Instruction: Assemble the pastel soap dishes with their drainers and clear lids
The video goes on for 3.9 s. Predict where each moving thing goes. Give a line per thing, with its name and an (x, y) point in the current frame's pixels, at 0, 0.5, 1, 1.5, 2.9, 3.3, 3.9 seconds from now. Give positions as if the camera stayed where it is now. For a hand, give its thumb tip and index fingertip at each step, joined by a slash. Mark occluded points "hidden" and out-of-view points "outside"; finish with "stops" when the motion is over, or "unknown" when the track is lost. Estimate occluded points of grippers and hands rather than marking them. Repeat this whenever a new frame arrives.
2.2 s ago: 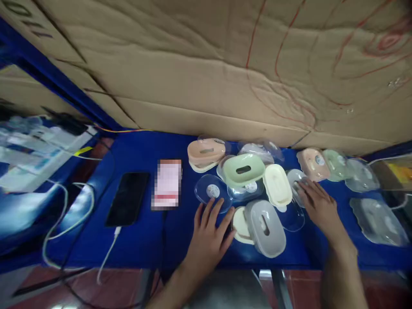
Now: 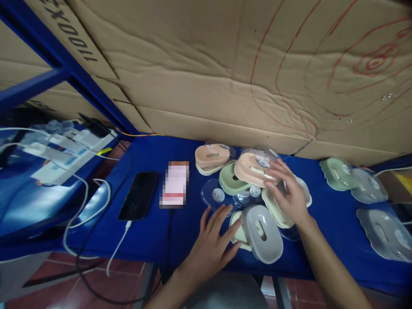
green soap dish drainer: (232, 179) (232, 179) (253, 211) (252, 215) (270, 202) stops
gray soap dish drainer: (263, 233) (263, 233) (263, 233) (280, 258) (303, 233) (307, 228) hidden
cream soap dish base: (239, 230) (239, 230) (239, 230) hidden (268, 237) (274, 230) (288, 242)
peach soap dish drainer: (256, 167) (251, 160) (241, 174) (239, 175) (255, 171) stops
gray soap dish drainer: (385, 233) (385, 233) (385, 233) (385, 233) (385, 233) (324, 229) (221, 223)
clear lid with sticker: (260, 161) (260, 154) (248, 152) (248, 152) (248, 152) (248, 152) hidden
clear lid with sticker: (391, 233) (391, 233) (391, 233) (391, 233) (391, 233) (348, 211) (270, 170)
left hand: (235, 238)/(242, 222) (218, 229)/(225, 213) (243, 234)/(239, 202) (268, 274)/(273, 240) (299, 271)/(307, 260) (292, 265)/(314, 258) (215, 221)/(208, 193)
right hand: (267, 184)/(266, 172) (257, 177)/(253, 165) (252, 174)/(255, 178) (249, 180)/(253, 182) unknown

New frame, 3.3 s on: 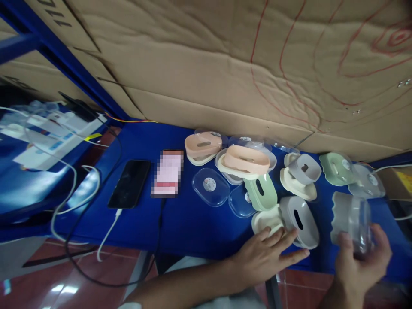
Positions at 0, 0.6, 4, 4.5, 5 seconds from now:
gray soap dish drainer: (301, 221) hidden (304, 206) stops
cream soap dish base: (267, 222) (280, 236) stops
gray soap dish drainer: (314, 222) (210, 214) (253, 138) stops
clear lid with sticker: (343, 204) (266, 160) (280, 151) stops
left hand: (283, 256)/(305, 250) (206, 212)/(201, 184) (200, 184)/(200, 164) (199, 193)/(202, 175) (220, 202)/(217, 165)

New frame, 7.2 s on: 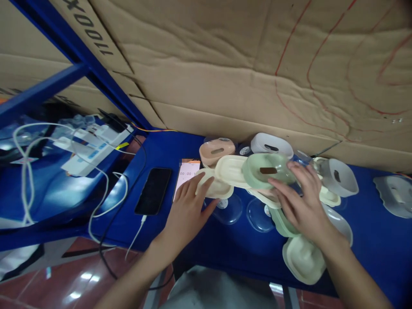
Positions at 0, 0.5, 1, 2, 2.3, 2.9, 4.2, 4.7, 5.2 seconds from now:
green soap dish drainer: (283, 222) (283, 222) (283, 222) (283, 222) (283, 222) (283, 222) (283, 222) (279, 219) (267, 234)
gray soap dish drainer: (339, 227) (339, 227) (339, 227) (339, 227) (339, 227) (340, 235) (349, 249) stops
cream soap dish base: (304, 258) (304, 258) (304, 258) (304, 258) (304, 258) (304, 258) (309, 241) (314, 247) (314, 247)
green soap dish drainer: (269, 171) (270, 182) stops
gray soap dish drainer: (395, 195) (395, 195) (410, 197) (240, 150) (239, 146) (234, 147) (217, 191) stops
clear lid with sticker: (227, 208) (227, 208) (227, 208) (227, 208) (227, 208) (227, 208) (232, 234) (232, 240) (220, 229)
clear lid with sticker: (400, 192) (400, 192) outside (294, 161) (314, 166) (331, 190) stops
left hand: (216, 197)/(214, 178) (214, 207)/(214, 189) (222, 210)/(228, 193) (235, 165)/(233, 152) (236, 159)/(233, 146) (238, 157)/(224, 132) (236, 268)/(247, 254) (221, 262)/(234, 250) (214, 251)/(225, 240)
right hand: (278, 192)/(267, 179) (385, 194)/(388, 177) (381, 207)/outside (290, 169)/(289, 153) (305, 170)/(305, 153) (351, 236)/(357, 219) (295, 267)/(293, 259) (273, 246)/(278, 234) (269, 266)/(276, 261)

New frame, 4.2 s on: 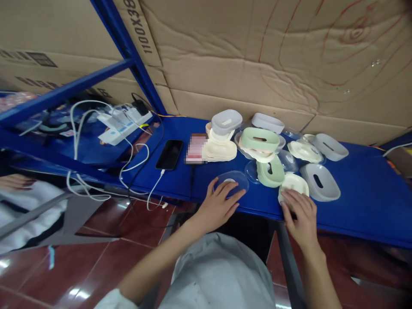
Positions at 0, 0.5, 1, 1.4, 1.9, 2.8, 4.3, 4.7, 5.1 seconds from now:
green soap dish drainer: (270, 172) (269, 171) (260, 184) (259, 183) (222, 201) (228, 194) (222, 188) (222, 188) (226, 188)
clear lid with sticker: (232, 183) (232, 187) (222, 178) (220, 177) (220, 177) (220, 177) (223, 184) stops
left hand: (236, 203)/(244, 192) (224, 202)/(233, 191) (218, 192)/(226, 184) (213, 160)/(219, 153) (214, 164)/(216, 161) (219, 208)/(223, 195) (215, 203)/(216, 183) (216, 203)/(216, 183) (217, 202)/(219, 185)
right hand: (284, 206)/(281, 197) (264, 186)/(268, 177) (261, 201)/(266, 193) (259, 202)/(259, 190) (229, 218)/(225, 210) (231, 213)/(228, 201) (231, 207)/(224, 193) (231, 206)/(226, 188) (235, 204)/(230, 185)

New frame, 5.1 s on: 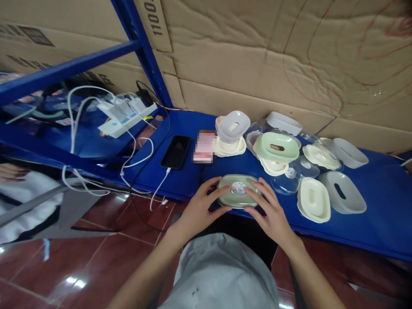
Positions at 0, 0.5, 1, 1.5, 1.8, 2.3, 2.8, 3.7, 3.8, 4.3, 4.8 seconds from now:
green soap dish drainer: (238, 191) (248, 193) (389, 205) (383, 203) stops
gray soap dish drainer: (342, 192) (342, 192) (342, 192) (342, 192) (342, 191) (324, 202) (254, 195) (245, 190) stops
cream soap dish base: (313, 199) (313, 199) (313, 199) (312, 195) (304, 208) (274, 211) (253, 209) hidden hidden hidden hidden
clear lid with sticker: (238, 188) (248, 191) (393, 202) (387, 199) stops
clear lid with sticker: (306, 167) (306, 167) (306, 167) (306, 167) (306, 167) (306, 167) (306, 167) (297, 179) (286, 187) (256, 184) (247, 188)
left hand: (227, 206)/(231, 187) (228, 208)/(231, 183) (235, 204)/(241, 194) (285, 231)/(293, 211) (286, 245)/(297, 222) (257, 225)/(258, 216) (237, 212)/(248, 198) (233, 204)/(238, 195) (233, 205)/(239, 194) (236, 208)/(239, 180) (236, 207)/(238, 179)
right hand: (247, 209)/(245, 189) (252, 213)/(255, 192) (376, 208)/outside (306, 215)/(304, 205) (330, 209)/(341, 195) (325, 227)/(330, 214) (262, 218)/(256, 205) (292, 198)/(296, 183) (285, 209)/(286, 193) (253, 211)/(254, 191) (263, 209)/(256, 195)

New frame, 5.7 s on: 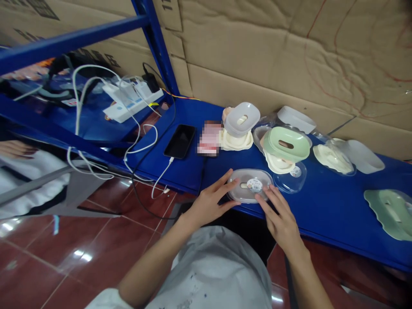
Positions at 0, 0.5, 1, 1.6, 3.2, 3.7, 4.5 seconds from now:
gray soap dish drainer: (249, 186) (249, 187) (278, 209) (344, 197) stops
green soap dish drainer: (287, 144) (287, 144) (287, 144) (287, 144) (283, 164) (245, 174) (250, 176)
clear lid with sticker: (290, 178) (290, 178) (290, 178) (290, 178) (290, 178) (290, 178) (309, 189)
clear lid with sticker: (252, 185) (251, 184) (283, 207) (347, 195) stops
cream soap dish base: (279, 164) (279, 164) (279, 164) (279, 164) (254, 181) (243, 191) hidden
left hand: (238, 202)/(240, 179) (240, 203)/(240, 180) (244, 194)/(248, 171) (249, 157)/(254, 152) (254, 195)/(259, 191) (235, 190)/(237, 178) (241, 190)/(244, 176)
right hand: (269, 209)/(256, 196) (260, 206)/(257, 192) (288, 231)/(294, 217) (296, 175)/(304, 154) (288, 180)/(288, 175) (253, 192)/(247, 188) (293, 204)/(308, 186)

